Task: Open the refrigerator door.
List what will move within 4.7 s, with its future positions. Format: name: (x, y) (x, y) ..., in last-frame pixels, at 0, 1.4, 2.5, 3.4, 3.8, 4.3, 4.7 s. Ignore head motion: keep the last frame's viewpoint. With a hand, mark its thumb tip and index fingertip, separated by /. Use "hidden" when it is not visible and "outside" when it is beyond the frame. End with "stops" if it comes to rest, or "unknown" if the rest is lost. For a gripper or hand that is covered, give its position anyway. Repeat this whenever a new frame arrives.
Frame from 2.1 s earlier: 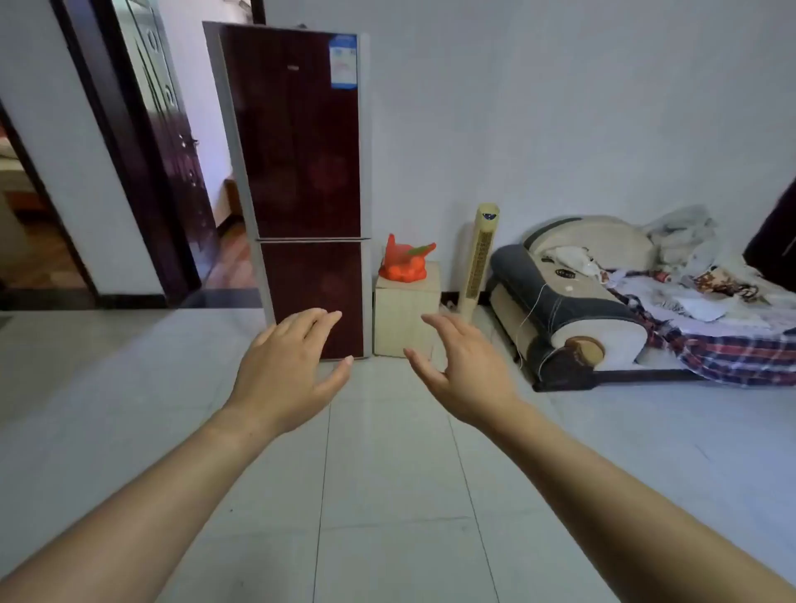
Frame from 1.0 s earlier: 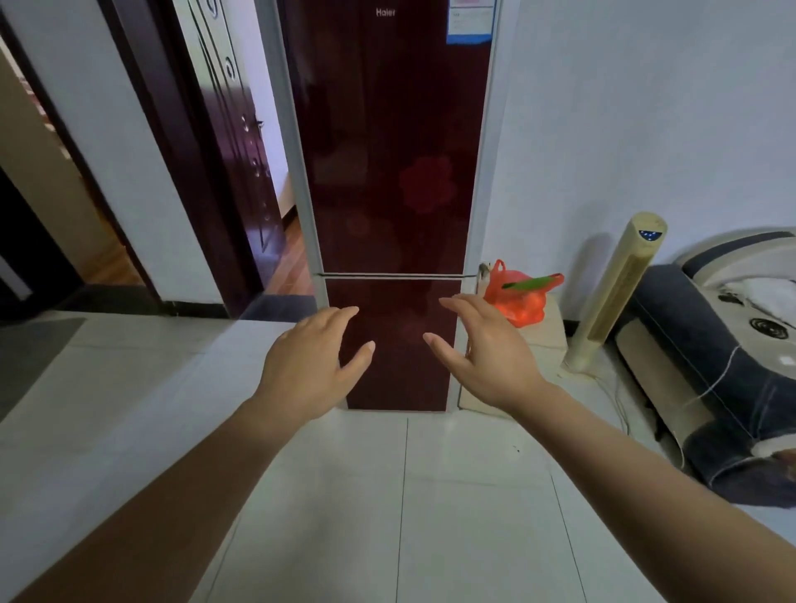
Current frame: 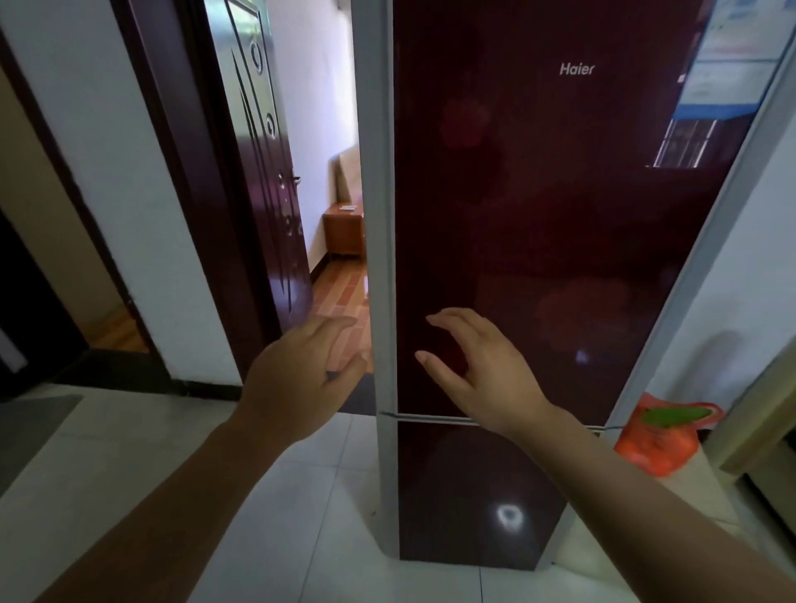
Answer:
dark red upper refrigerator door: (541, 205) (541, 205) (528, 218) (593, 237) (646, 291) (708, 297) outside
left hand: (368, 351)/(353, 323) (362, 230)/(364, 211) (367, 278)/(374, 244) (446, 425)/(454, 333) (552, 533)/(573, 427) outside/(646, 454) outside
right hand: (421, 353)/(427, 316) (383, 253)/(404, 234) (396, 290)/(424, 267) (490, 427)/(521, 362) (602, 555)/(638, 461) outside outside

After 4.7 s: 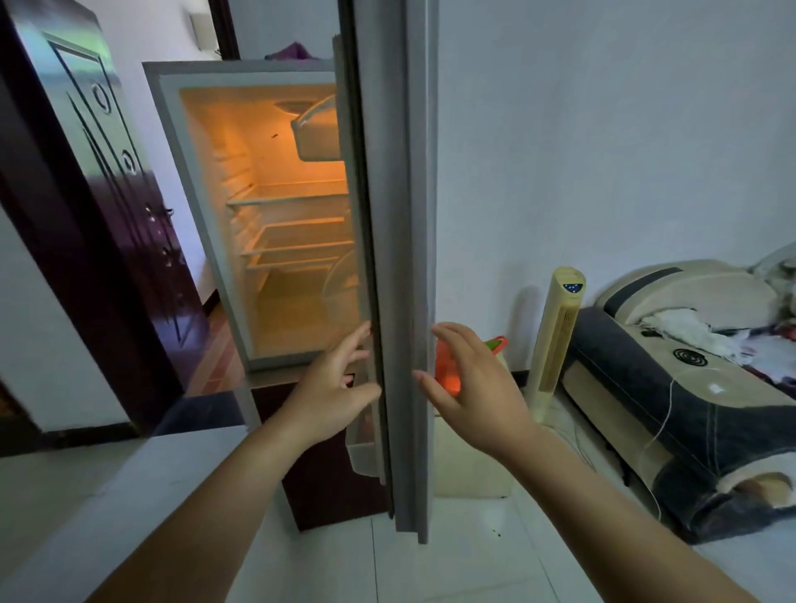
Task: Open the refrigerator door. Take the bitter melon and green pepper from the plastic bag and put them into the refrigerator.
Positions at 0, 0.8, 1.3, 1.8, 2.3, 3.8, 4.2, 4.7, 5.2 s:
dark red upper refrigerator door: (396, 249) (537, 228) (627, 220) (393, 424) stops
green bitter melon: (491, 344) (491, 344) (491, 344) (491, 344) (491, 344) (491, 344) (491, 344) (476, 342) (476, 351)
left hand: (379, 385)/(373, 313) (591, 364)/(583, 305) (650, 361)/(639, 304) outside/(755, 342) (726, 360)/(708, 333) (490, 305)/(480, 299) (473, 331)/(465, 325) (476, 343)/(467, 337) (476, 354)/(473, 345)
right hand: (412, 367)/(428, 319) (621, 319)/(636, 279) (688, 314)/(679, 280) outside/(768, 322) (729, 344)/(710, 326) (507, 292)/(499, 290) (483, 323)/(476, 322) (487, 331)/(480, 328) (492, 331)/(486, 326)

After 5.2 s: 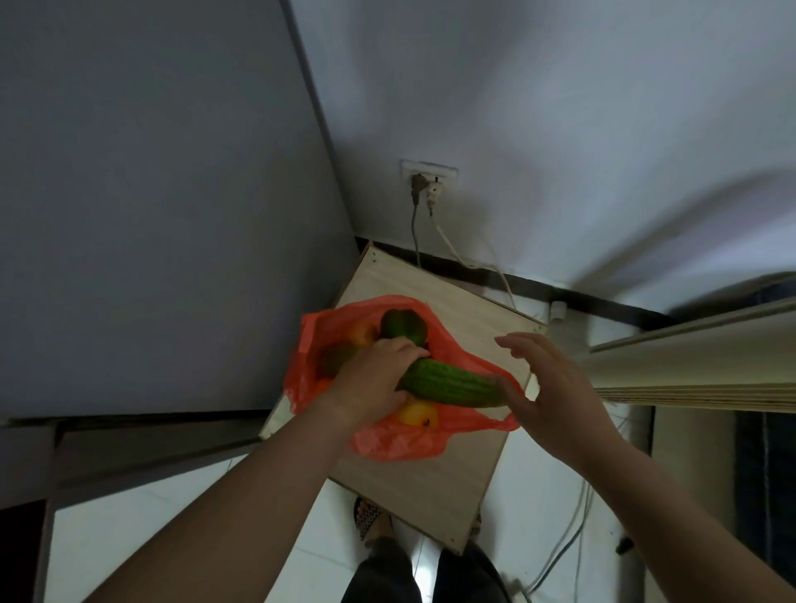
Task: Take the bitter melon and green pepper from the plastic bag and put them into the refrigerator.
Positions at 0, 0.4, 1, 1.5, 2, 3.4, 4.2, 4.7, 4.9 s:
green bitter melon: (423, 377) (398, 348) (384, 357) (324, 305) (279, 284) (299, 272) (306, 273) hidden hidden
green bell pepper: (403, 327) (403, 327) (403, 327) (403, 327) (394, 329) (401, 341) (443, 281) (553, 407) outside
left hand: (415, 391)/(433, 348) (393, 367)/(398, 318) (382, 381)/(385, 333) (350, 353)/(300, 299) (310, 321)/(258, 289) (317, 291)/(284, 265) (340, 312)/(263, 249) unknown
right hand: (493, 375)/(492, 335) (509, 348)/(513, 307) (459, 371)/(466, 329) (516, 372)/(512, 356) (387, 339)/(378, 315) (394, 334)/(390, 299) (504, 321)/(539, 212) unknown

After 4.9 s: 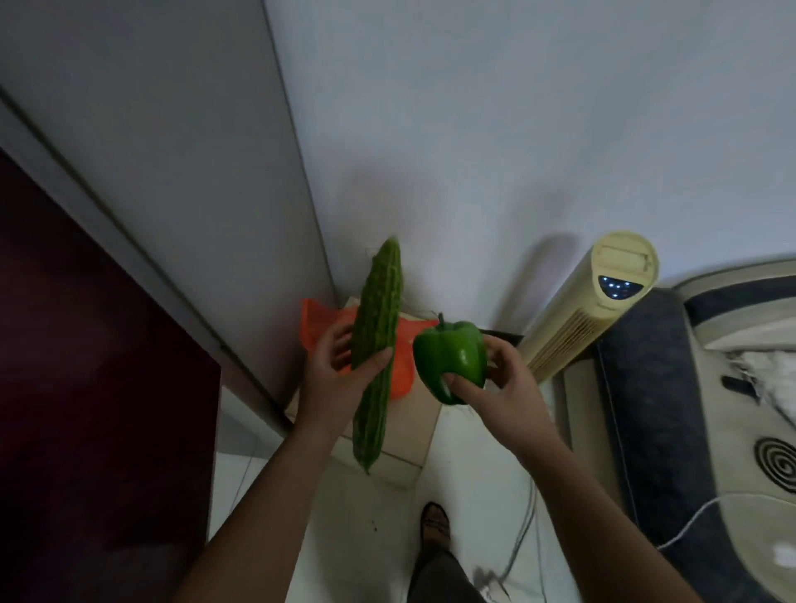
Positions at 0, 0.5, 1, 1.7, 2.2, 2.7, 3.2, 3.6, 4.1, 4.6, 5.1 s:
dark red upper refrigerator door: (93, 398) (93, 398) (93, 398) (93, 398) (93, 398) (93, 398) (93, 398) outside outside outside outside
green bitter melon: (376, 352) (443, 535) outside hidden hidden hidden outside outside outside outside outside
green bell pepper: (449, 361) (571, 593) outside hidden hidden hidden outside outside outside hidden hidden
left hand: (389, 354)/(366, 324) (462, 549)/(427, 502) outside unknown
right hand: (445, 379)/(468, 333) (547, 583)/(596, 520) outside unknown

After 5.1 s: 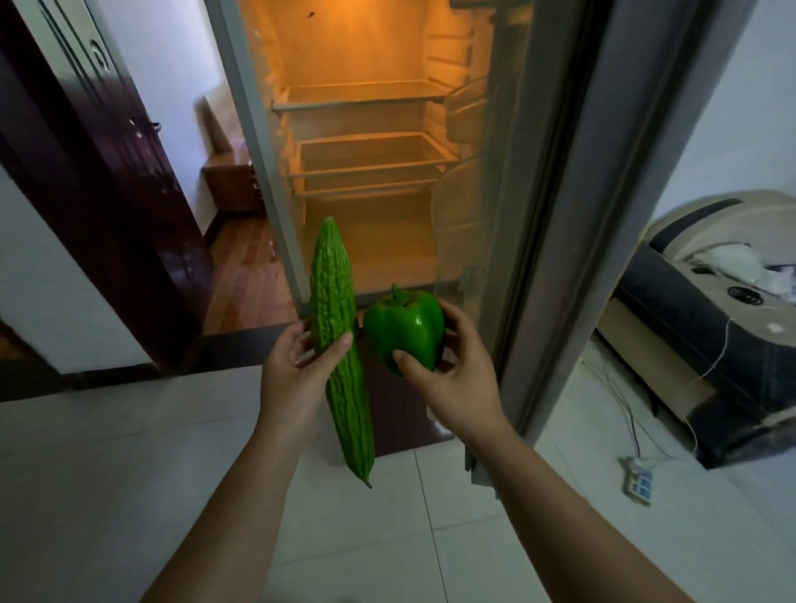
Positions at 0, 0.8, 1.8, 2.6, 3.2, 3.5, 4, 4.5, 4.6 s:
dark red upper refrigerator door: (578, 205) (489, 72) stops
green bitter melon: (340, 348) (293, 188) (366, 171) (380, 131) (387, 104) (389, 109) (388, 89) (397, 92) (397, 90)
green bell pepper: (404, 328) (336, 171) (413, 162) (419, 104) (419, 59) (421, 58) (422, 53) stops
left hand: (349, 334)/(329, 316) (300, 175)/(288, 165) (369, 157)/(359, 152) (380, 83)/(382, 99) (384, 43)/(379, 66) (386, 58)/(373, 66) (383, 71)/(385, 63) (403, 71)/(402, 63) (406, 69)/(403, 62)
right hand: (395, 353)/(429, 296) (333, 186)/(359, 159) (409, 181)/(431, 154) (416, 119)/(435, 94) (415, 66)/(440, 50) (418, 65)/(441, 47) (420, 63)/(441, 40) stops

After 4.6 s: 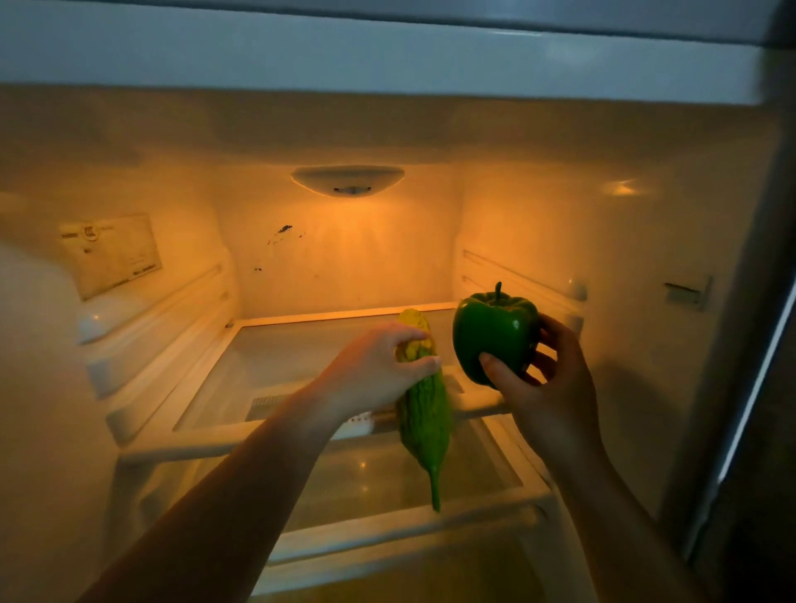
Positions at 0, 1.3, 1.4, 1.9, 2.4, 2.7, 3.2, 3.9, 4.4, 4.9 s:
green bitter melon: (423, 398) (424, 369) (425, 369) (424, 353) (425, 354) (427, 348) stops
green bell pepper: (495, 337) (482, 340) (481, 341) (473, 327) (466, 321) (465, 313) stops
left hand: (443, 356)/(435, 327) (440, 371)/(432, 333) (443, 375)/(434, 335) (444, 356)/(430, 320) (445, 357)/(436, 326) (447, 344)/(434, 322) (446, 338)/(434, 312) (419, 413)/(417, 370) outside unknown
right hand: (484, 359)/(527, 306) (464, 357)/(497, 291) (462, 357)/(491, 298) (452, 351)/(486, 287) (459, 344)/(477, 289) (459, 333)/(478, 284) (459, 329)/(478, 275) (485, 427)/(506, 373) outside/(492, 583) unknown

